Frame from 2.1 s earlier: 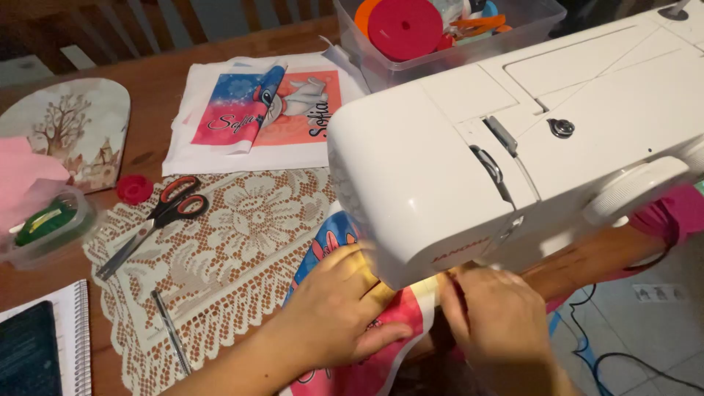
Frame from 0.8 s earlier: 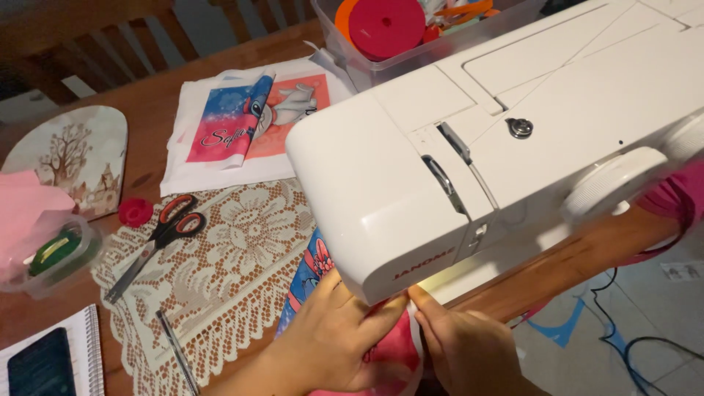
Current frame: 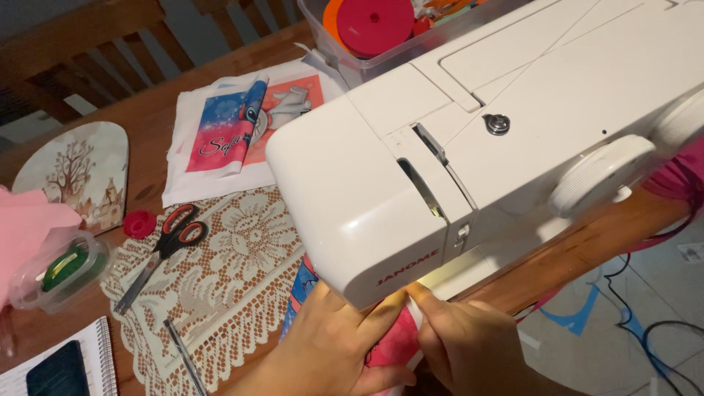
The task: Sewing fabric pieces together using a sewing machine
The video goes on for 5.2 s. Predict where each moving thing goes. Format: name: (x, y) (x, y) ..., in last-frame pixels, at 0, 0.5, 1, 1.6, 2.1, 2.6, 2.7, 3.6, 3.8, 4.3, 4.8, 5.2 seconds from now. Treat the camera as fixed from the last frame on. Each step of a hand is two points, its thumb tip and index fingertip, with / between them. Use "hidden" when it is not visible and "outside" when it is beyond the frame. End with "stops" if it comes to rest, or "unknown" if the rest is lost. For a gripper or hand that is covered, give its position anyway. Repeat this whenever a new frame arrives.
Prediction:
pink and blue cartoon-print fabric piece: (357, 335) (356, 334) (355, 332) (347, 322) (350, 318) (348, 320) (348, 319) (338, 312) (336, 310) (330, 302) (323, 299) (321, 298)
long magenta ribbon: hidden hidden hidden (420, 292) hidden hidden hidden hidden hidden (433, 327) hidden hidden
right hand: (431, 328)/(416, 285) (428, 317)/(411, 288) (423, 310)/(434, 328) (425, 306)/(443, 318) (427, 315)/(416, 284) (427, 328)/(416, 286) (430, 329)/(416, 284) (418, 305)/(425, 316) (416, 302)/(432, 320) (432, 316)/(411, 284) (431, 323)/(422, 283) (433, 314)/(418, 299)

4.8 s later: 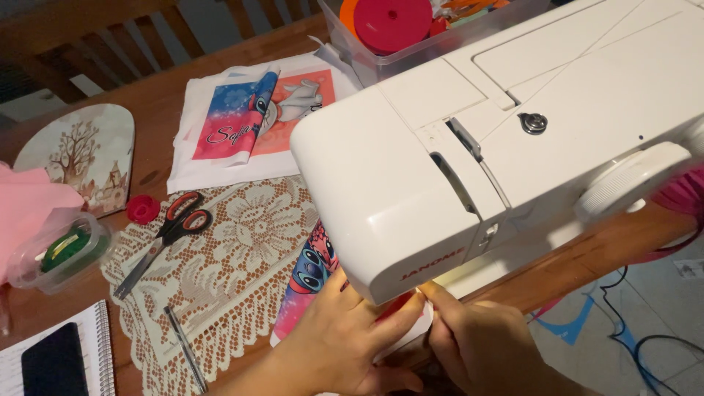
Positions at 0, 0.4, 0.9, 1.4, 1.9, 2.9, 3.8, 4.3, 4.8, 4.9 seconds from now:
pink and blue cartoon-print fabric piece: (330, 295) (329, 293) (324, 294) (323, 292) (320, 286) (319, 281) (318, 276) stops
left hand: (426, 388)/(421, 300) (426, 389)/(417, 297) (420, 385)/(414, 304) (421, 381)/(413, 300) (422, 372)/(413, 290) (419, 378)/(410, 296) (414, 372)/(410, 293) (413, 358)/(401, 293) (408, 364)/(395, 298) (402, 362)/(397, 297)
right hand: (436, 324)/(428, 284) (440, 315)/(425, 300) (436, 329)/(426, 284) (437, 325)/(427, 300) (423, 313)/(435, 322) (431, 330)/(424, 279) (429, 317)/(428, 303) (428, 297)/(439, 305) (426, 317)/(425, 305) (424, 320)/(421, 292)

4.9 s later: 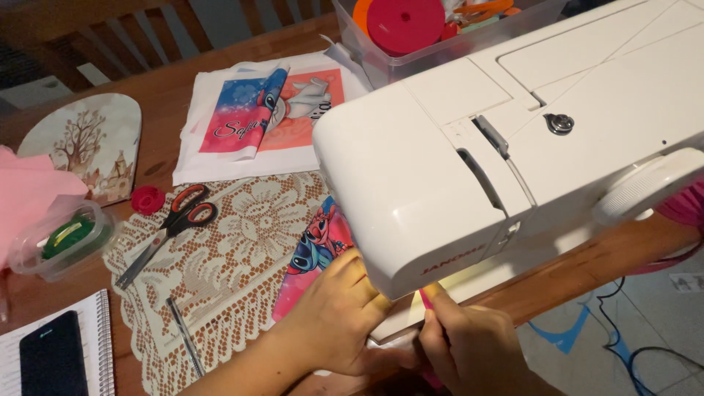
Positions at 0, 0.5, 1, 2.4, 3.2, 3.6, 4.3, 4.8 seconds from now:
pink and blue cartoon-print fabric piece: (323, 270) (321, 268) (322, 268) (331, 270) (343, 283) (343, 284) (358, 289) (358, 289)
long magenta ribbon: (427, 303) hidden hidden hidden (432, 360) (434, 359) (450, 345) (440, 347)
left hand: (409, 361)/(405, 296) (412, 369)/(405, 301) (416, 365)/(409, 290) (421, 371)/(394, 304) (418, 328)/(413, 291) (447, 367)/(415, 287) (67, 329)/(21, 330) (81, 340)/(20, 351)
right hand: (429, 321)/(426, 293) (425, 328)/(427, 285) (427, 314)/(437, 327) (416, 322)/(423, 308) (427, 300)/(444, 309) (429, 298)/(440, 298) (449, 285)/(465, 293) (442, 283)/(435, 265)

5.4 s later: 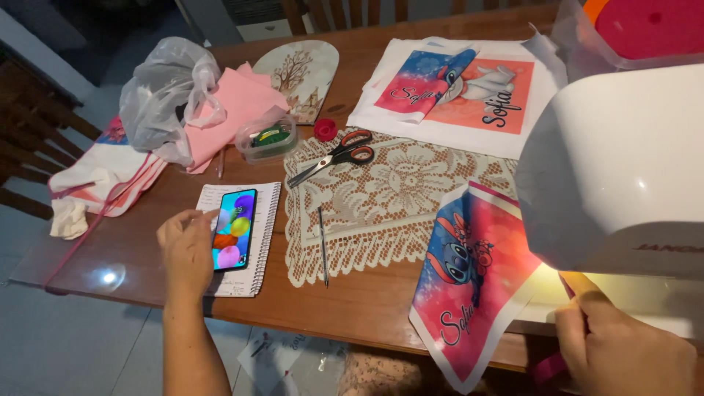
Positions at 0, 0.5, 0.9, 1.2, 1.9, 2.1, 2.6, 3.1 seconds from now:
left hand: (201, 221)/(220, 212) (190, 244)/(210, 226) (213, 257)/(229, 230) (218, 257)/(237, 235) (211, 258)/(227, 247) (218, 261)/(237, 243) (202, 267)/(223, 251) (194, 266)/(201, 239)
right hand: (581, 322)/(584, 332) (581, 336)/(582, 316) (582, 306)/(572, 281) (585, 309)/(577, 308) (585, 302)/(576, 297) (586, 301)/(582, 316) (581, 302)/(589, 325) (586, 307)/(582, 319)

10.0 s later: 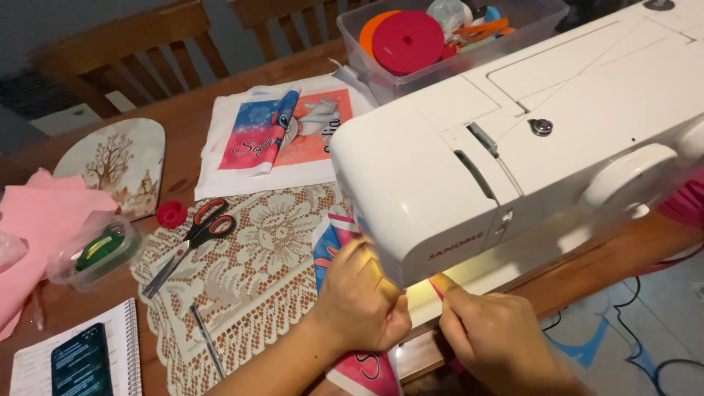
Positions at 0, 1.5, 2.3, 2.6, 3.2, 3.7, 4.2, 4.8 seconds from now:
pink and blue cartoon-print fabric piece: (357, 314) (360, 315) (357, 312) (351, 310) (358, 317) (362, 304) (370, 331) (385, 347)
long magenta ribbon: (439, 293) (435, 291) (541, 353) (479, 341) (479, 341) (479, 341) (479, 341) (436, 296)
left hand: (405, 296)/(382, 303) (401, 294)/(370, 302) (432, 342)/(416, 278) (433, 341)/(412, 280) (352, 245)/(344, 250) (349, 226)/(352, 225) (353, 266)/(353, 245) (403, 327)/(379, 303)
right hand: (450, 309)/(445, 301) (441, 308)/(449, 313) (585, 290)/(549, 269) unknown

